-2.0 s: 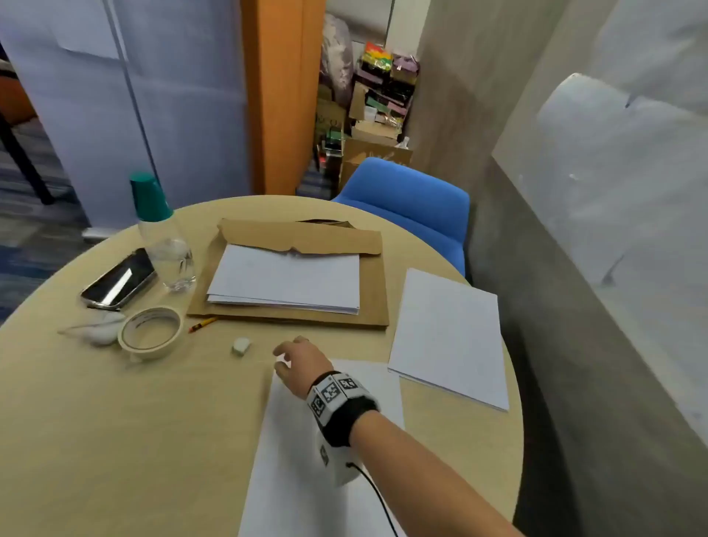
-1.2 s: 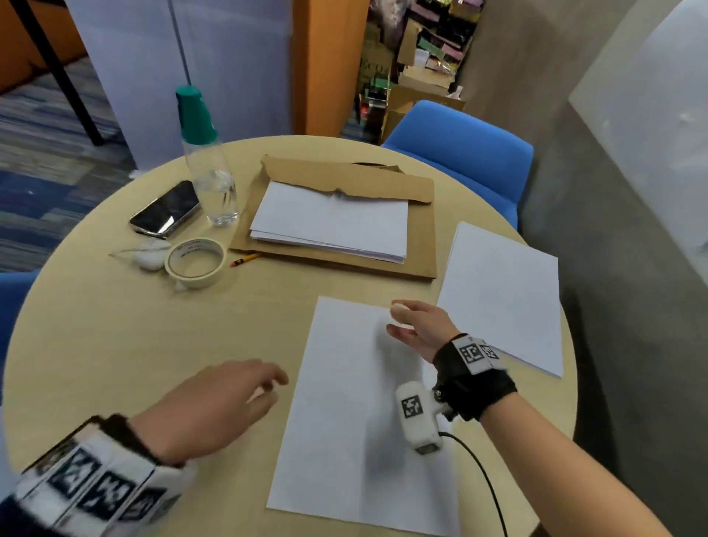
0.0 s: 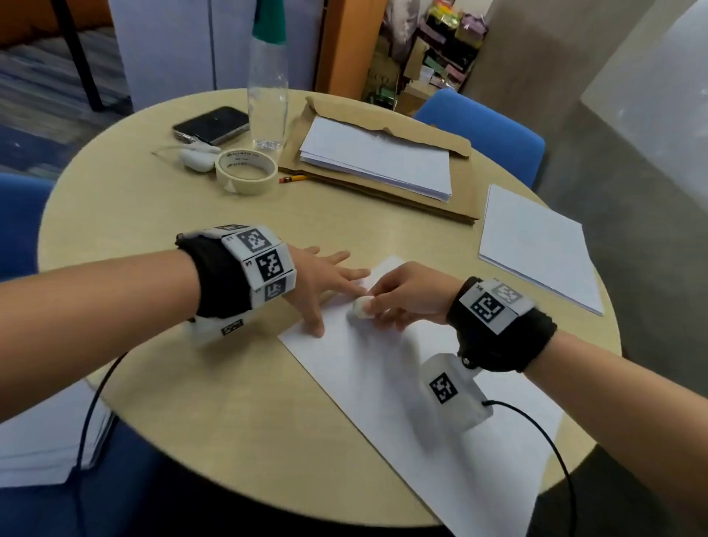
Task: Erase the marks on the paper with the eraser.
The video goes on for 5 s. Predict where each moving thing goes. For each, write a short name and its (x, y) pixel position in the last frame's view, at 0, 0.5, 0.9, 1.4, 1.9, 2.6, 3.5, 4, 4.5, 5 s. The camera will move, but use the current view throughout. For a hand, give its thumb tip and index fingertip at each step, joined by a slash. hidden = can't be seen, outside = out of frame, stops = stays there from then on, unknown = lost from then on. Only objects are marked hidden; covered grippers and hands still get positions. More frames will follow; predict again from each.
small white eraser: (362, 307) (367, 308) (363, 309) (345, 350) (360, 332) (356, 337) (375, 314) (401, 292) (416, 282) (406, 287)
single white paper sheet: (415, 387) (413, 381) (414, 380) (416, 381) (417, 383) (417, 379) (418, 375) (416, 373) stops
left hand: (322, 333)/(372, 286) (337, 356)/(379, 280) (325, 370)/(379, 282) stops
right hand: (362, 309)/(365, 309) (367, 306)/(378, 317) (364, 301)/(370, 309) (349, 341)/(348, 343) (363, 330)/(376, 336) (358, 340)/(373, 348) (379, 313)/(388, 321) (399, 290)/(405, 298) (415, 281)/(424, 289) (405, 288)/(411, 293)

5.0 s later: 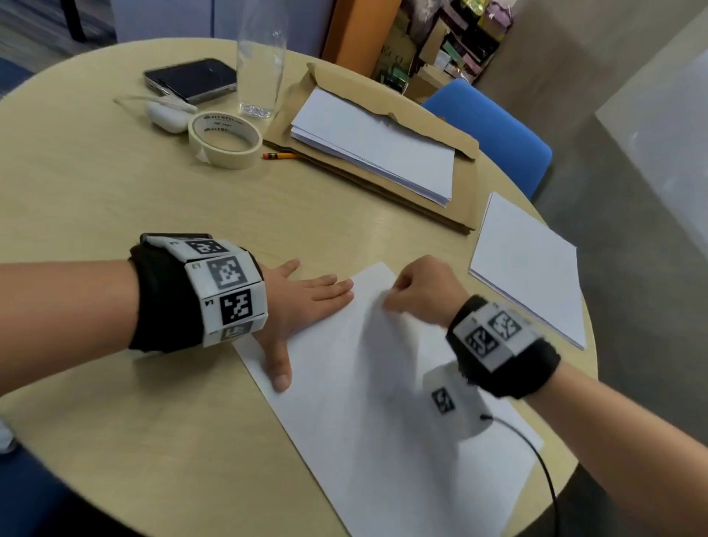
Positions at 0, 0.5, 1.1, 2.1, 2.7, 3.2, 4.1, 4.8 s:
small white eraser: (386, 299) (372, 316) (345, 331) (432, 283) (424, 322) (433, 345) (434, 337) (405, 316)
single white paper sheet: (383, 399) (384, 398) (380, 403) (409, 360) (410, 368) (409, 383) stops
left hand: (281, 390)/(349, 287) (281, 392)/(349, 287) (281, 393)/(348, 288) (325, 380)/(337, 277) (339, 419)/(368, 367) (346, 420)/(382, 380) (343, 326)/(354, 286) (325, 341)/(358, 267)
right hand: (385, 300)/(391, 306) (376, 312)/(383, 319) (346, 331)/(357, 339) (434, 281)/(433, 285) (427, 321)/(424, 322) (436, 343)/(422, 344) (434, 331)/(427, 338) (401, 313)/(400, 320)

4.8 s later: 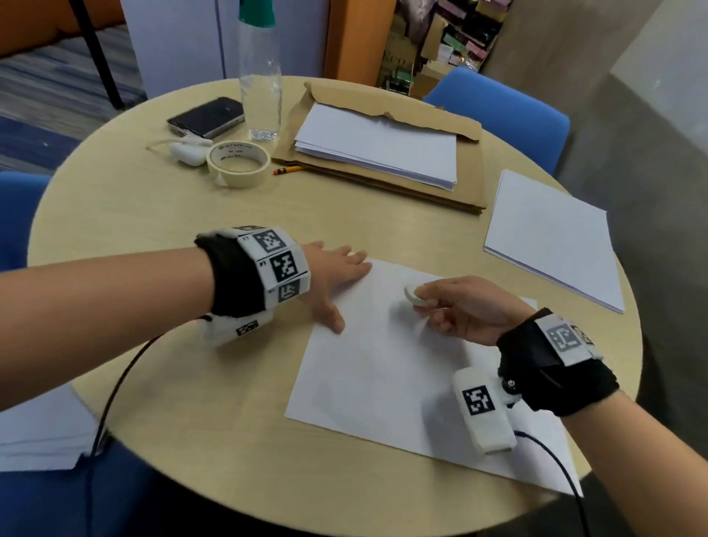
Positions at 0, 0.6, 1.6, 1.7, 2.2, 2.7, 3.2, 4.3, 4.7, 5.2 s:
small white eraser: (417, 296) (375, 278) (364, 311) (378, 334) (453, 299) (428, 299) (375, 343) (383, 321) (369, 336) (360, 381)
single white paper sheet: (426, 361) (424, 364) (423, 362) (421, 361) (423, 356) (414, 349) (411, 348) (414, 349) stops
left hand: (345, 328)/(369, 257) (335, 347)/(369, 255) (331, 344)/(365, 253) (329, 343)/(367, 253) (382, 366)/(401, 310) (360, 368)/(395, 287) (347, 375)/(391, 280) (347, 375)/(391, 279) (347, 379)/(391, 279) (344, 380)/(392, 279)
right hand: (413, 294)/(412, 300) (372, 278)/(379, 284) (362, 309)/(366, 304) (376, 332)/(377, 329) (454, 294)/(460, 300) (426, 299)/(426, 301) (373, 344)/(388, 350) (376, 325)/(388, 327) (363, 342)/(374, 345) (356, 388)/(360, 385)

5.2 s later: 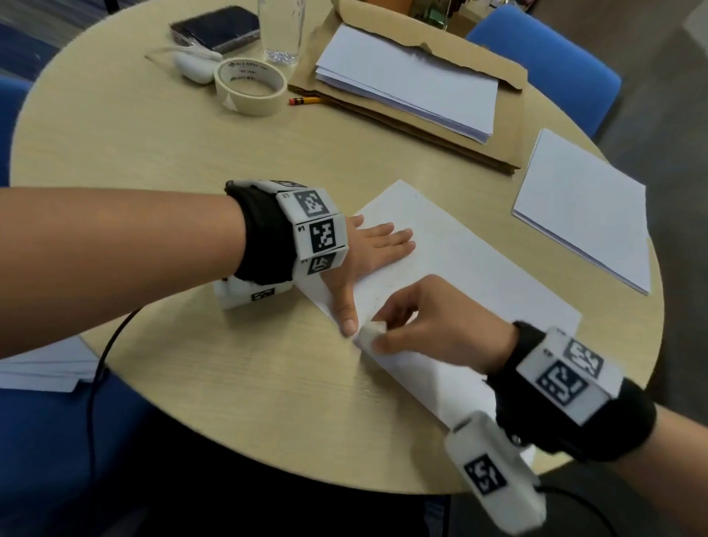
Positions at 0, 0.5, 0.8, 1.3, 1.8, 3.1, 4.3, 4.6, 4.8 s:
small white eraser: (371, 335) (386, 309) (372, 320) (373, 314) (390, 290) (443, 239) (435, 251) (432, 264) (450, 226)
left hand: (351, 334)/(412, 234) (350, 335)/(410, 234) (349, 334)/(411, 235) (349, 335)/(411, 235) (347, 338)/(411, 237) (350, 343)/(415, 238) (396, 296)/(434, 216) stops
right hand: (365, 342)/(370, 340) (388, 313)/(393, 309) (375, 321)/(386, 321) (376, 312)/(393, 314) (394, 289)/(407, 293) (444, 238)/(447, 241) (433, 255)/(446, 258) (429, 265)/(445, 267) (445, 227)/(461, 229)

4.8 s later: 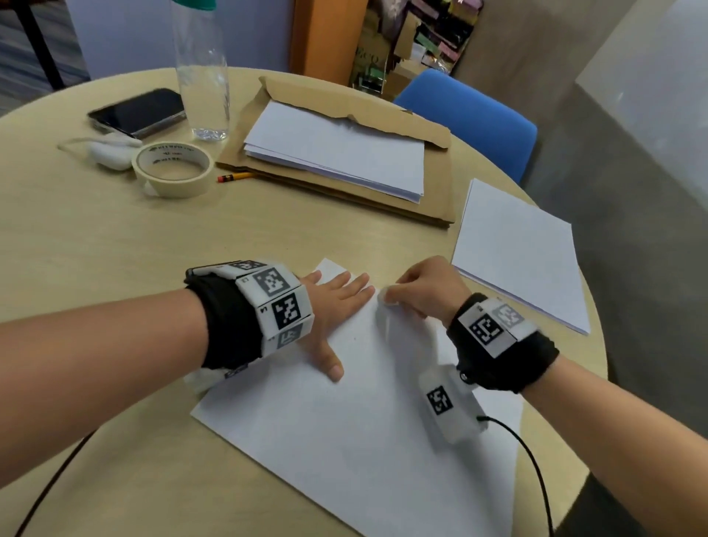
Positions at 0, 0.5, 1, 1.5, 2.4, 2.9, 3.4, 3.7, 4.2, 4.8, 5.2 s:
small white eraser: (387, 296) (394, 289) (386, 293) (408, 277) (437, 327) (440, 327) (444, 330) (447, 329) (394, 321) (349, 341) (355, 331)
single white paper sheet: (372, 396) (371, 399) (372, 400) (375, 400) (374, 416) (366, 402) (366, 402) (361, 394) (371, 390) stops
left hand: (339, 378)/(373, 281) (340, 377)/(373, 282) (340, 377)/(372, 281) (341, 372)/(372, 279) (289, 427)/(292, 317) (321, 345)/(306, 274) (345, 343)/(323, 256) (389, 332)/(395, 302) (319, 376)/(362, 279) stops
right hand: (383, 296)/(398, 299) (391, 286)/(401, 292) (382, 294)/(390, 296) (404, 278)/(409, 282) (438, 319)/(435, 323) (442, 320)/(439, 322) (446, 323)/(436, 329) (449, 326)/(443, 328) (389, 321)/(387, 325) (345, 341)/(365, 347) (354, 326)/(374, 335)

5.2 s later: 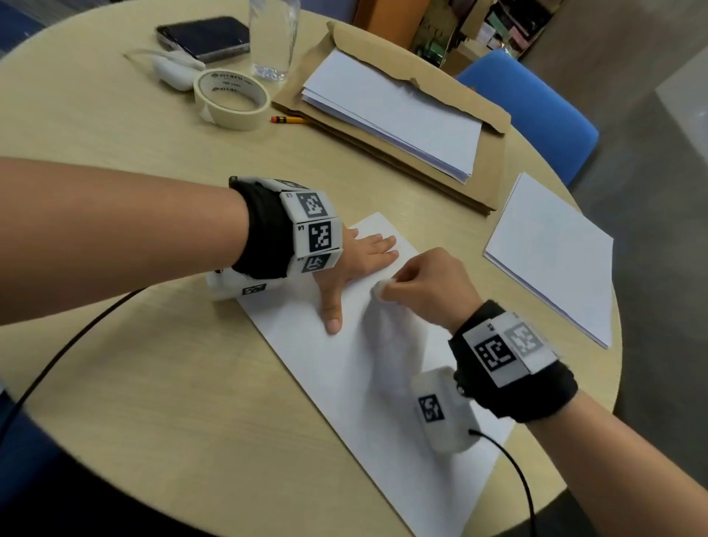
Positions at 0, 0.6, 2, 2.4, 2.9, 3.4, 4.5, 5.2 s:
small white eraser: (382, 290) (458, 301) (409, 322) (401, 339) (388, 342) (357, 349) (362, 349) (417, 331)
single white paper sheet: (382, 351) (381, 358) (395, 362) (395, 361) (398, 360) (396, 358) (400, 360) (401, 362)
left hand: (336, 330)/(395, 243) (329, 337)/(397, 244) (332, 388)/(401, 288) (330, 389)/(401, 289) (331, 387)/(402, 288) (332, 388)/(403, 289) (324, 404)/(395, 290) (324, 404)/(395, 292)
right hand: (381, 286)/(399, 298) (457, 294)/(457, 300) (407, 319)/(407, 323) (401, 337)/(408, 352) (395, 335)/(403, 349) (365, 349)/(377, 362) (357, 350)/(369, 359) (413, 332)/(422, 340)

